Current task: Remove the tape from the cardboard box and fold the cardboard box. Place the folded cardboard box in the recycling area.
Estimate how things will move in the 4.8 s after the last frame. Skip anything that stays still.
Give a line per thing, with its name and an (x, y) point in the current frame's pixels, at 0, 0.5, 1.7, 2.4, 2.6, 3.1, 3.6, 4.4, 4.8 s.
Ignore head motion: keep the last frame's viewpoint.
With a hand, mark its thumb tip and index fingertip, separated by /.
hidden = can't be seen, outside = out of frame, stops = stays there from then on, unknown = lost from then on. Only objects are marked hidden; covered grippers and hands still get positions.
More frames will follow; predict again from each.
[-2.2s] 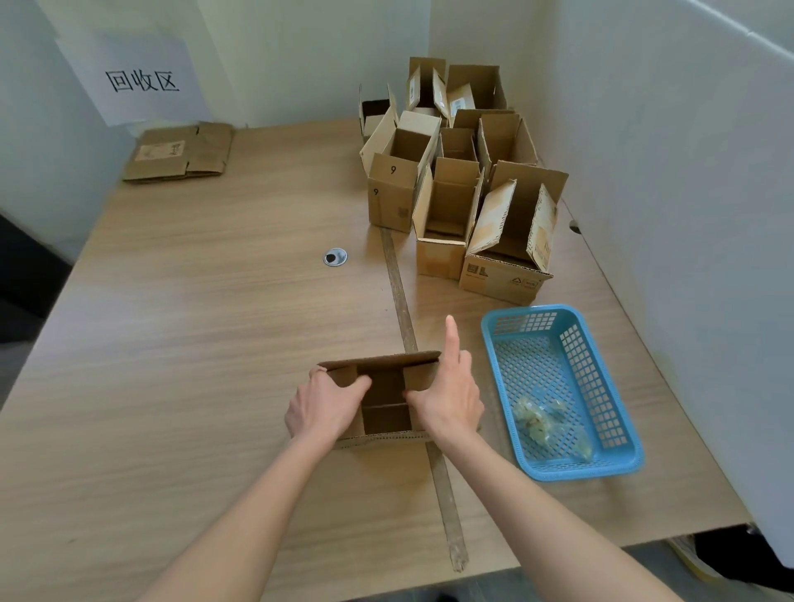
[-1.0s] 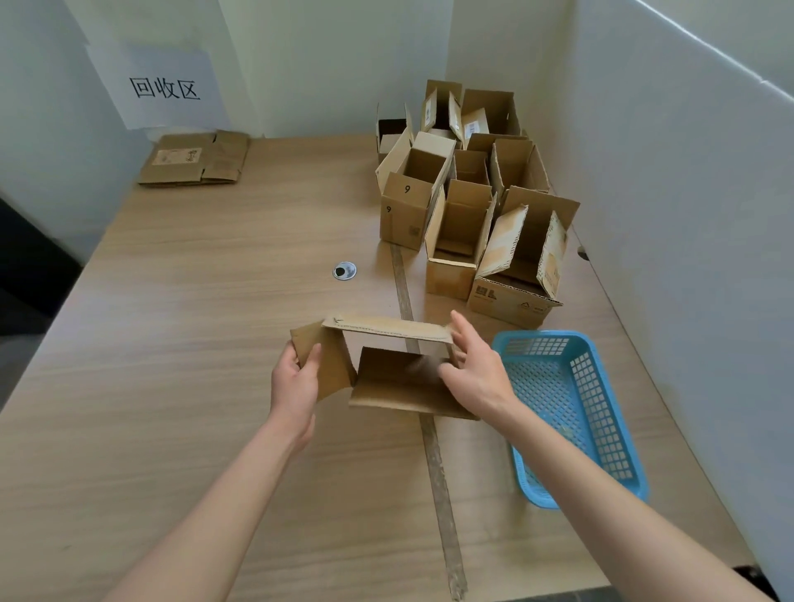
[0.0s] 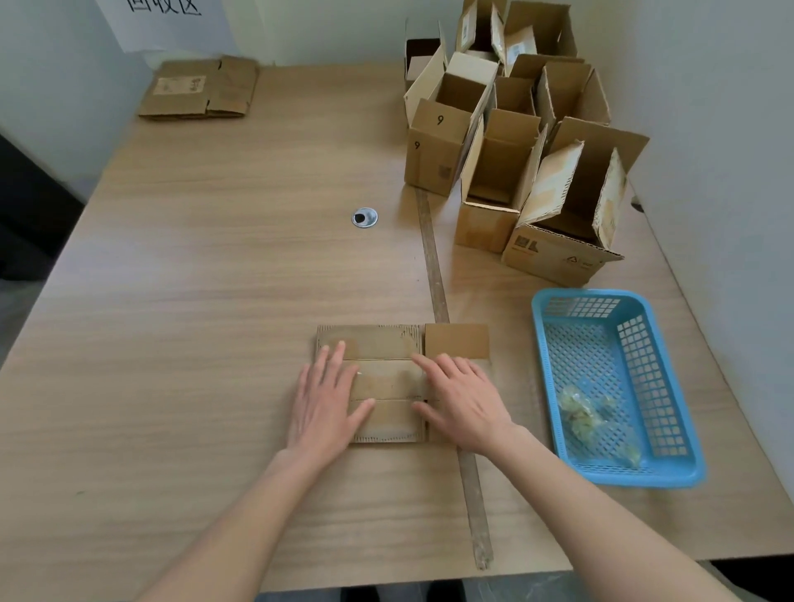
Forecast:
small plain cardboard box: (399, 382) (399, 383) (407, 397) (312, 350) (132, 300) outside outside outside (122, 34)
left hand: (373, 398)/(358, 364) (391, 388)/(375, 347) (390, 403)/(352, 359) (294, 371)/(237, 309) (110, 329)/(26, 259) outside outside outside (98, 40)/(94, 16)
right hand: (414, 403)/(415, 361) (411, 396)/(415, 347) (437, 409)/(471, 365) (356, 358)/(380, 300) (193, 311)/(219, 231) outside outside outside (148, 50)/(176, 25)

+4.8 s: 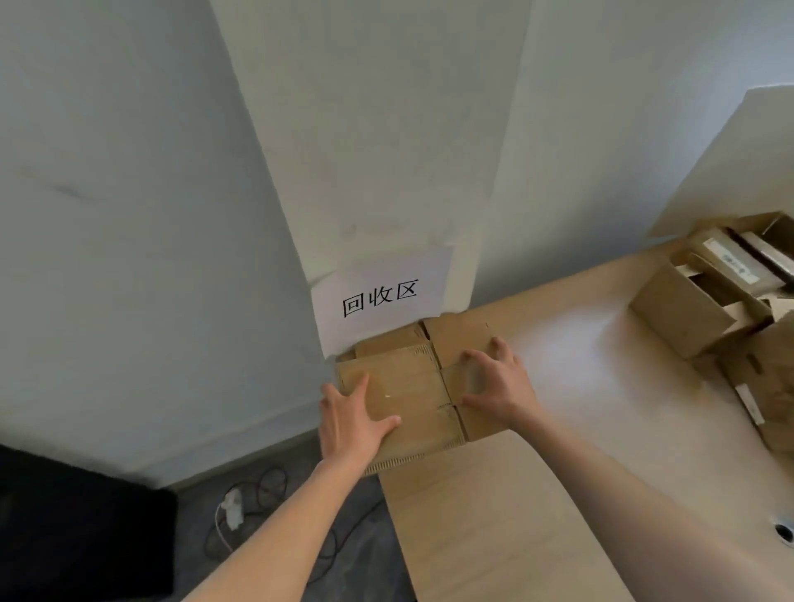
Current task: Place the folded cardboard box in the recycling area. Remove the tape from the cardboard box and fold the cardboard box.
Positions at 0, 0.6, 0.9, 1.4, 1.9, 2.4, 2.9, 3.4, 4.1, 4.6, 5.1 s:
small plain cardboard box: (422, 391) (422, 373) (423, 371) (428, 365) stops
left hand: (404, 416)/(362, 371) (429, 384)/(409, 362) (434, 389)/(418, 357) (434, 376)/(416, 343) (527, 548)/(487, 447) unknown
right hand: (458, 400)/(464, 351) (430, 366)/(435, 341) (431, 367)/(431, 342) (443, 364)/(444, 331) (563, 544)/(588, 450) unknown

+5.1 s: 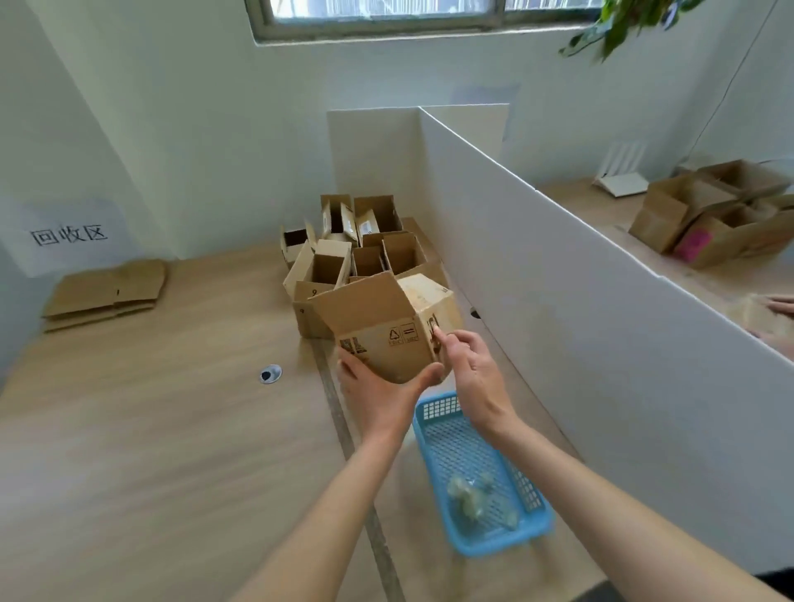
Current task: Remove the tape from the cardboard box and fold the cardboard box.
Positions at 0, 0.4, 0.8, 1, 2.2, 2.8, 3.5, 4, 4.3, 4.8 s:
SF printed cardboard box: (391, 325) (326, 384) (295, 422) (290, 439) (265, 543) (267, 543) stops
clear tape strip: hidden hidden hidden hidden (309, 509) (316, 515) (316, 517) (317, 519) (321, 521) (312, 495)
left hand: (444, 364)/(339, 341) (342, 437)/(262, 389) (235, 480)/(221, 439) (206, 477)/(222, 445) (286, 548)/(263, 501) (287, 551)/(296, 516) (287, 550)/(295, 515) (287, 551)/(296, 515) (289, 553)/(298, 518) (291, 553)/(291, 513)
right hand: (448, 331)/(427, 337) (357, 419)/(337, 412) (331, 482)/(359, 409) (331, 472)/(352, 414) (300, 562)/(316, 493) (330, 568)/(333, 554) (333, 557)/(337, 555) (335, 551)/(337, 560) (336, 551)/(344, 568) (316, 500)/(321, 486)

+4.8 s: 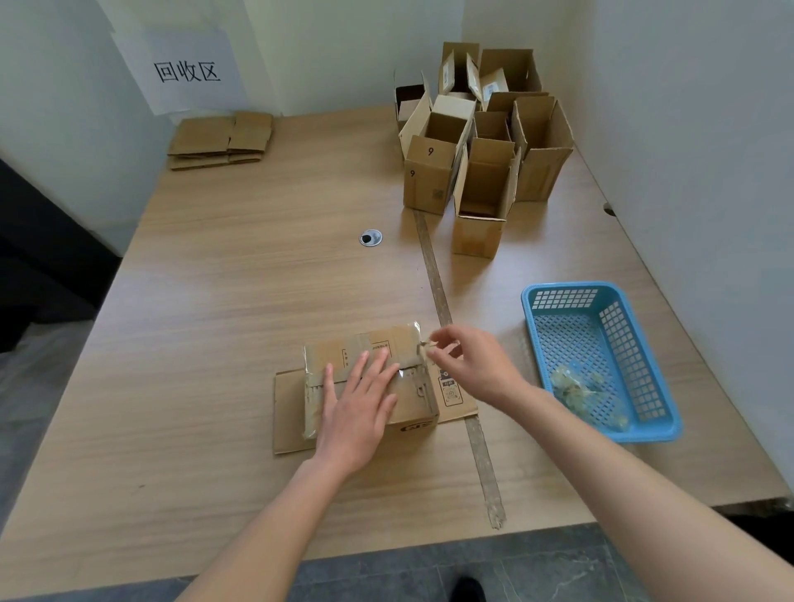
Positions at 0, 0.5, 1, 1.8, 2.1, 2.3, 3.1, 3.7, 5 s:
SF printed cardboard box: (370, 382) (365, 384) (361, 387) (356, 395) (385, 391) (405, 385) stops
clear tape strip: (423, 343) (417, 338) (420, 347) (433, 353) (520, 348) (585, 354) (581, 382) (598, 377) (598, 377)
left hand: (394, 391)/(394, 358) (387, 399)/(392, 362) (409, 403)/(393, 359) (403, 439)/(388, 377) (439, 431)/(419, 370) (464, 426)/(440, 369) (460, 427)/(439, 369) (469, 450)/(440, 362) (452, 459)/(447, 364)
right hand: (426, 349)/(429, 339) (415, 371)/(423, 372) (415, 366)/(422, 359) (441, 363)/(432, 353) (524, 351)/(523, 351) (584, 367)/(588, 356) (580, 397)/(580, 356) (465, 423)/(470, 387) (475, 399)/(474, 395)

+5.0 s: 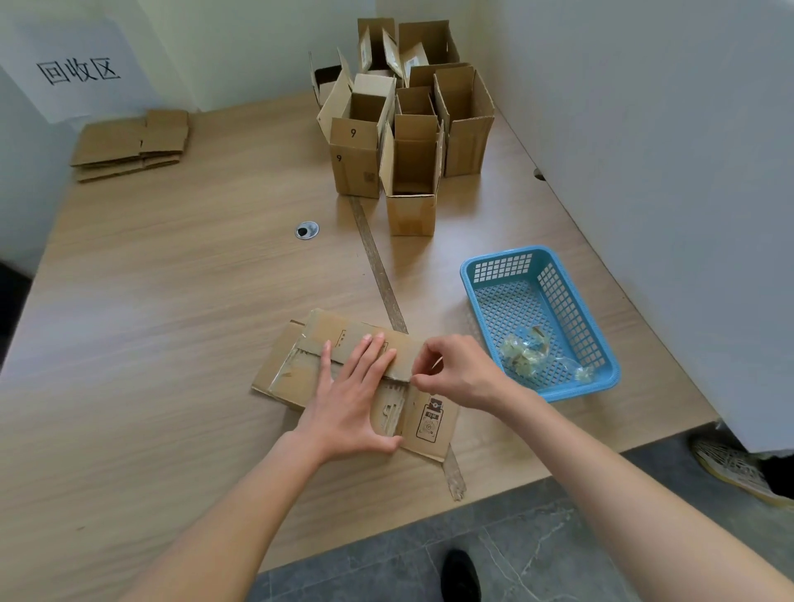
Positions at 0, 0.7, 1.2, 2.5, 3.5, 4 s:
SF printed cardboard box: (352, 372) (334, 389) (325, 398) (332, 380) stops
clear tape strip with cardboard scrap: (293, 351) (293, 351) (293, 351) (353, 333) (368, 341) (367, 346)
left hand: (404, 441)/(390, 348) (361, 408)/(322, 355) (361, 400)/(303, 356) (353, 421)/(349, 344) (367, 382)/(359, 353) (365, 384)/(360, 354)
right hand: (418, 378)/(417, 374) (377, 384)/(375, 375) (357, 401)/(363, 404) (400, 345)/(388, 337) (396, 394)/(402, 391) (405, 389)/(405, 391)

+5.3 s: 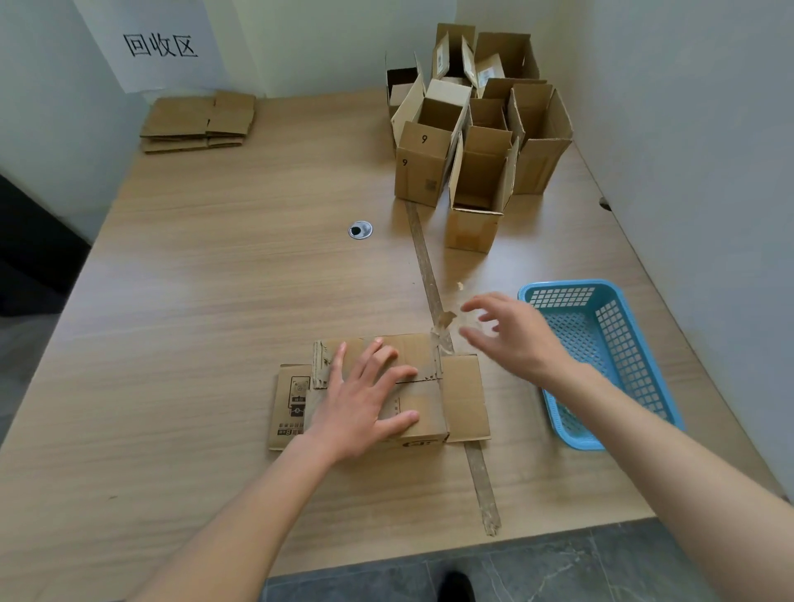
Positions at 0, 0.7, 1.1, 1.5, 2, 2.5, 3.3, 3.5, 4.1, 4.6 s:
SF printed cardboard box: (377, 390) (389, 390) (396, 390) (395, 390) (395, 390) (395, 392) (392, 387) (389, 396) (391, 395) (396, 405)
clear tape strip with cardboard scrap: (448, 320) (532, 330) (583, 395) (587, 395) (574, 355) (582, 386) stops
left hand: (415, 409)/(410, 368) (428, 411)/(421, 373) (436, 406)/(426, 369) (435, 405)/(427, 369) (436, 406)/(426, 369) (437, 407)/(426, 367) (350, 371)/(318, 355) (349, 370)/(315, 359) (371, 382)/(319, 361) (382, 395)/(338, 353)
right hand: (461, 329)/(462, 308) (533, 325)/(543, 314) (576, 399)/(585, 388) (589, 385)/(593, 383) (586, 336)/(583, 333) (544, 335)/(539, 316) (447, 356)/(463, 338) (452, 345)/(454, 353) (457, 357)/(456, 364) (425, 449)/(451, 351)

